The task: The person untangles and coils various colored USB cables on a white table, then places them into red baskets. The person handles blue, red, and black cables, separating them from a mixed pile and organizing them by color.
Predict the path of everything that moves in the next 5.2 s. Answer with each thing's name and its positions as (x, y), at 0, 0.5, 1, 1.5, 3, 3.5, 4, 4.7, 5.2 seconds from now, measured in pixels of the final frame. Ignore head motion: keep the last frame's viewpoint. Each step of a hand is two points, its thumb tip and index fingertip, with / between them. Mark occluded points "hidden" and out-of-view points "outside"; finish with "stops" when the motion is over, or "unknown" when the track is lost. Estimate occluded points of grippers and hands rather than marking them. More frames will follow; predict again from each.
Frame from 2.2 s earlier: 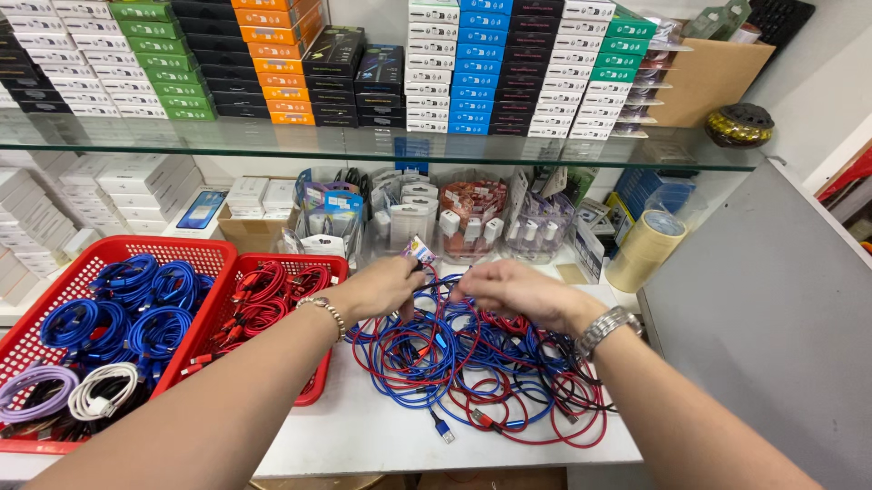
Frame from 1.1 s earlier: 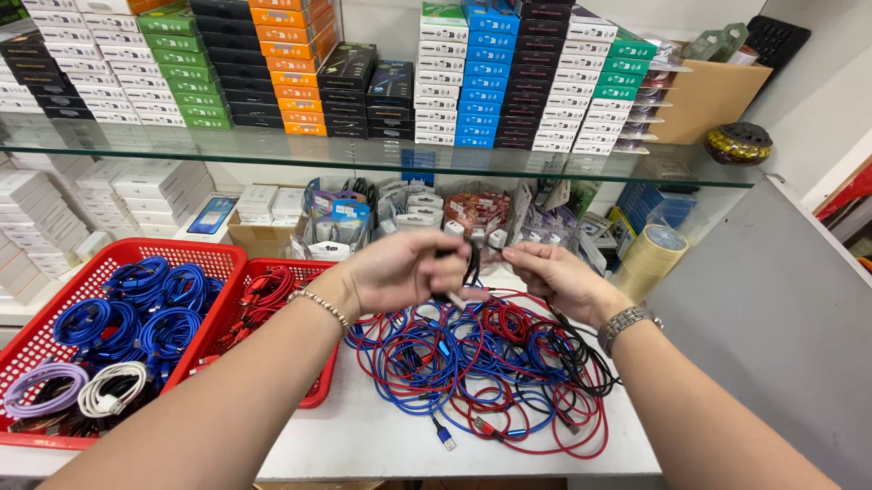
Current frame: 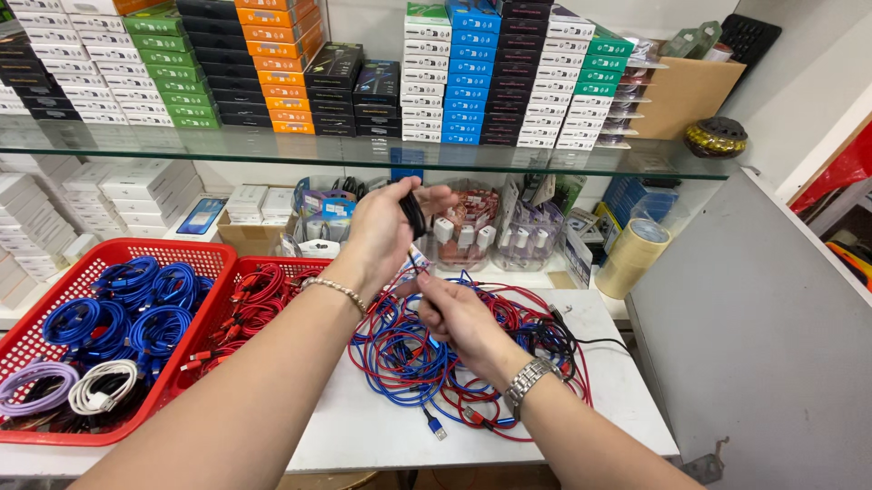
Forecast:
black USB cable: (413, 218) (428, 283) (382, 242) (362, 263) (440, 228) (410, 279) (429, 233) (439, 259) (468, 273)
left hand: (408, 177)/(420, 185) (433, 251)/(426, 278) (408, 253)/(394, 260) (381, 288)/(367, 281) (425, 190)/(429, 211) (415, 271)/(396, 294) (417, 196)/(420, 217) (434, 240)/(443, 266) (460, 248)/(448, 247)
right hand: (424, 280)/(404, 296) (488, 245)/(485, 259) (419, 329)/(413, 344) (504, 248)/(489, 258) (464, 253)/(456, 271) (441, 282)/(437, 296) (449, 298)/(446, 299) (450, 268)/(456, 257) (471, 267)/(473, 265)

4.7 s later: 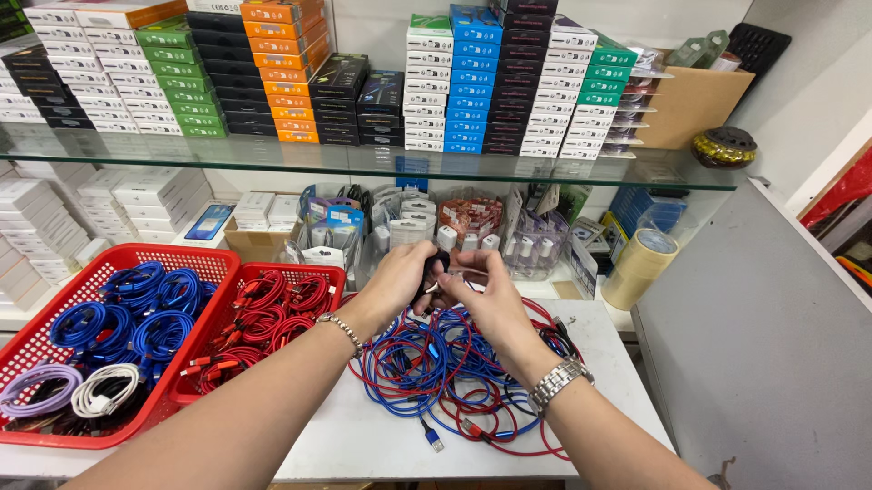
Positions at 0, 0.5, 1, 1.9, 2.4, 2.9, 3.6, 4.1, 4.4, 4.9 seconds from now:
black USB cable: (435, 268) (464, 282) (457, 273) (455, 282) (366, 298) (119, 348) (100, 382) (113, 386) stops
left hand: (431, 249)/(441, 275) (457, 257)/(446, 255) (443, 272)/(438, 267) (448, 270)/(452, 257) (359, 286)/(351, 271) (91, 350)/(93, 340) (97, 376)/(99, 359) (99, 317)/(104, 319) (218, 293)/(222, 294) (420, 300)/(419, 298)
right hand: (446, 277)/(453, 266) (469, 276)/(471, 274) (468, 279)/(463, 280) (475, 274)/(461, 276) (385, 288)/(371, 281) (138, 340)/(132, 340) (100, 372)/(109, 355) (132, 326)/(141, 329) (236, 293)/(240, 300) (428, 299)/(427, 309)

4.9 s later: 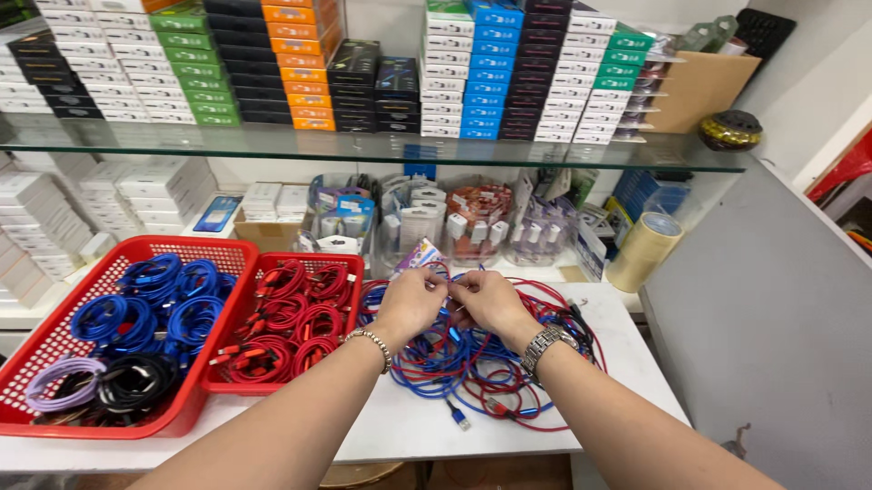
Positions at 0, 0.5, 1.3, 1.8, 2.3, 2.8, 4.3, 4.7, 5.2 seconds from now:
black USB cable: (575, 331) (567, 353) (549, 264) (499, 272) (541, 241) (484, 242) (481, 234) (444, 248) (496, 225)
left hand: (443, 287)/(441, 285) (498, 297)/(489, 288) (537, 252)/(548, 250) (345, 253)/(342, 239) (514, 233)/(515, 253) (484, 229)/(493, 245) (460, 185)/(475, 187) (456, 239)/(458, 249) (494, 180)/(517, 186)
right hand: (451, 286)/(449, 296) (546, 314)/(544, 312) (587, 242)/(576, 242) (657, 256)/(643, 248) (590, 240)/(576, 255) (514, 246)/(507, 241) (509, 258)/(495, 264) (475, 303)/(462, 305) (537, 245)/(523, 267)

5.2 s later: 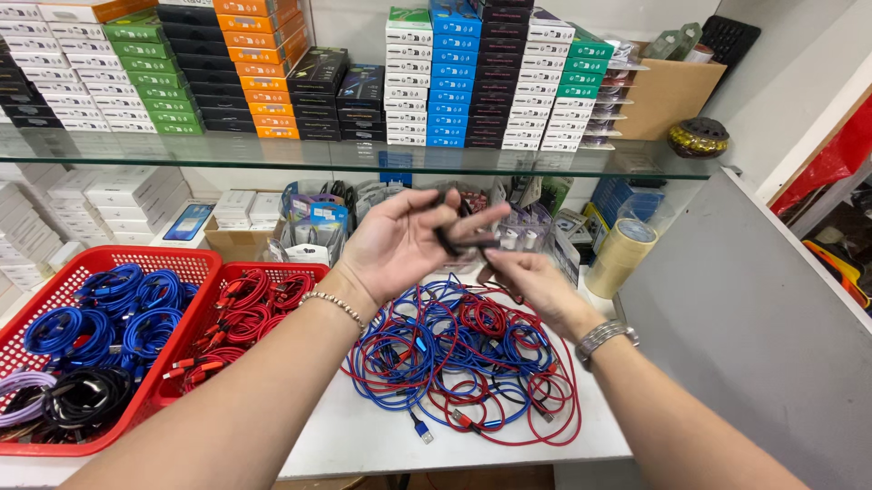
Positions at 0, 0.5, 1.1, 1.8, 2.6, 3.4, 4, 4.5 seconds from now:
black USB cable: (454, 234) (424, 267) (405, 199) (439, 221) (434, 279) (461, 264) (482, 282) (482, 289)
left hand: (432, 190)/(452, 196) (435, 270)/(422, 290) (396, 162)/(418, 163) (418, 186)/(430, 206) (440, 249)/(438, 266) (447, 261)/(455, 261) (475, 279)/(478, 282) (471, 288)/(470, 283)
right hand: (493, 254)/(480, 277) (456, 285)/(453, 290) (427, 283)/(420, 294) (477, 247)/(474, 264) (453, 264)/(438, 272) (485, 269)/(475, 259) (513, 271)/(487, 291) (503, 286)/(486, 275)

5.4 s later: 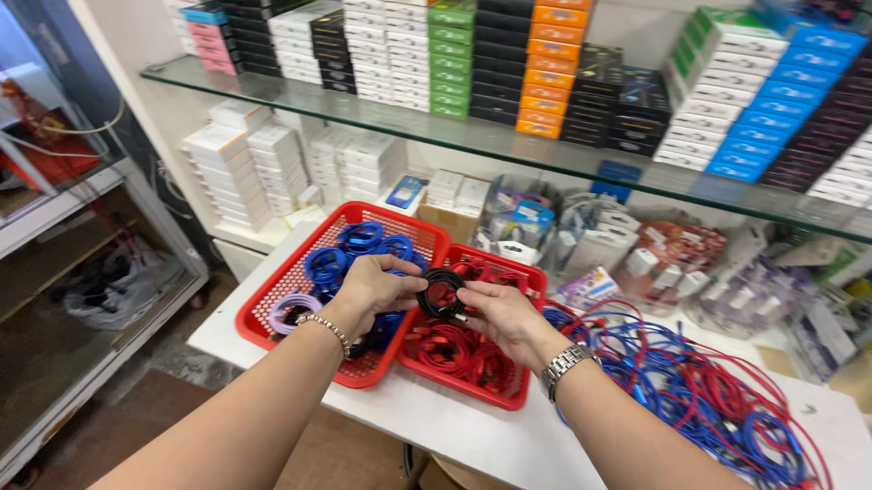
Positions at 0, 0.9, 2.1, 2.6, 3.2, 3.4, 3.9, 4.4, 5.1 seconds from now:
black USB cable: (440, 293) (341, 338) (367, 346) stops
red multi-head USB cable: hidden hidden hidden (699, 380) (865, 351) (788, 370) (733, 333) outside (822, 378)
left hand: (423, 285)/(419, 275) (334, 342)/(341, 333) (648, 341)/(643, 334) (678, 365)/(687, 366) (756, 286)/(786, 333) (791, 325)/(787, 320) (644, 286)/(644, 276) (747, 308)/(738, 327) (758, 334)/(728, 345)
right hand: (461, 291)/(451, 288) (358, 324)/(341, 318) (648, 355)/(642, 342) (705, 406)/(689, 390) outside/(852, 296) (866, 353)/(827, 344) (845, 356)/(804, 382) outside outside/(860, 445)

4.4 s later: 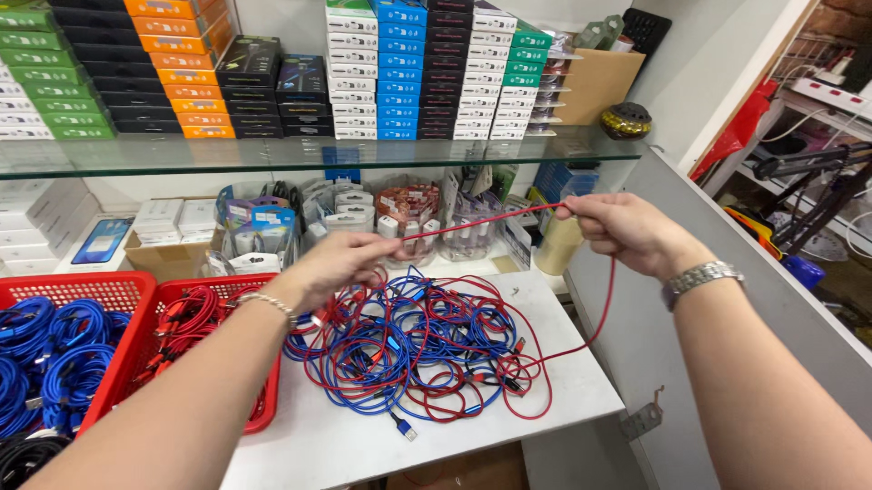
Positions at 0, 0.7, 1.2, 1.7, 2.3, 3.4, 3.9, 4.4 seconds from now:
red multi-head USB cable: (484, 220) (462, 272) (453, 265) (422, 257) (419, 211) (426, 231) (365, 216) (430, 237)
left hand: (397, 243)/(403, 260) (416, 259)/(407, 276) (409, 262)/(394, 288) (399, 266)/(385, 300) (366, 210)/(386, 231) (394, 225)/(402, 248) (378, 215)/(382, 232) (418, 200)/(433, 228)
right hand: (570, 201)/(561, 217) (511, 287)/(501, 305) (499, 262)/(494, 284) (450, 251)/(443, 272) (491, 214)/(481, 228) (469, 230)/(464, 241) (386, 333)/(372, 362) (488, 218)/(480, 228)

